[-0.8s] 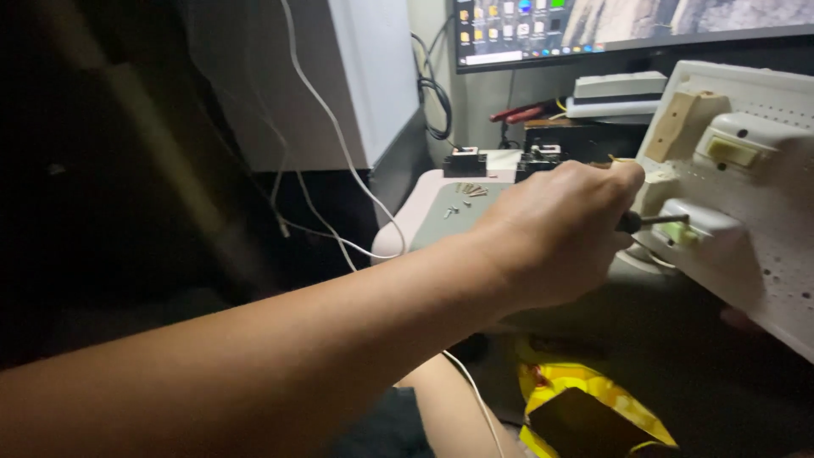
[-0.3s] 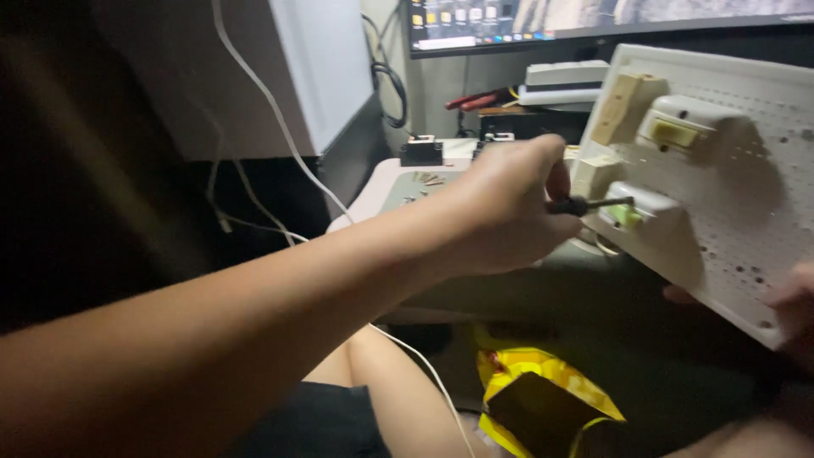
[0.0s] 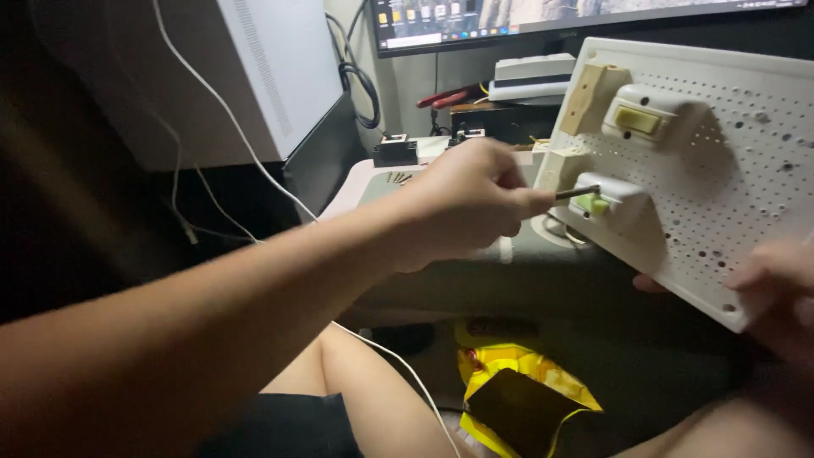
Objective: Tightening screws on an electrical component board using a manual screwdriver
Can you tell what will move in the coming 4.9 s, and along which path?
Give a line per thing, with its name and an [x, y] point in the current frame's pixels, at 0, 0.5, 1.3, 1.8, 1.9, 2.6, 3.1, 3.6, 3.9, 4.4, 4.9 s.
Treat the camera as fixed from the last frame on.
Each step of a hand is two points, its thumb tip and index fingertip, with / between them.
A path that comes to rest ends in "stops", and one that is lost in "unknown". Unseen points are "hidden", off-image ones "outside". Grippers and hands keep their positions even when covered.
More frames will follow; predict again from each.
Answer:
black-handled screwdriver: [549, 197] [549, 195] [530, 214] [538, 206] [540, 210] [546, 207] [543, 212] [536, 200] [564, 191] [556, 189] [550, 194]
white perforated switch board: [697, 168] [701, 168] [697, 171] [704, 172] [705, 173] [706, 172] [718, 178] [710, 173] [718, 169] stops
left hand: [555, 198]/[525, 213] [554, 197]/[520, 200] [540, 198]/[527, 225] [542, 191]/[529, 213] [544, 207]/[526, 224] [542, 214]/[515, 217] [550, 203]/[517, 220] [549, 215]/[522, 205] [567, 193]/[543, 216] [565, 201]/[543, 192] [564, 210]/[543, 203]
right hand: [726, 303]/[732, 286] [726, 276]/[694, 201] [717, 282]/[712, 287] [723, 280]/[695, 226] [729, 280]/[682, 188] [724, 280]/[674, 210] [736, 283]/[697, 185] [728, 276]/[663, 239] [731, 276]/[695, 166] [725, 276]/[695, 164] [728, 281]/[707, 161]

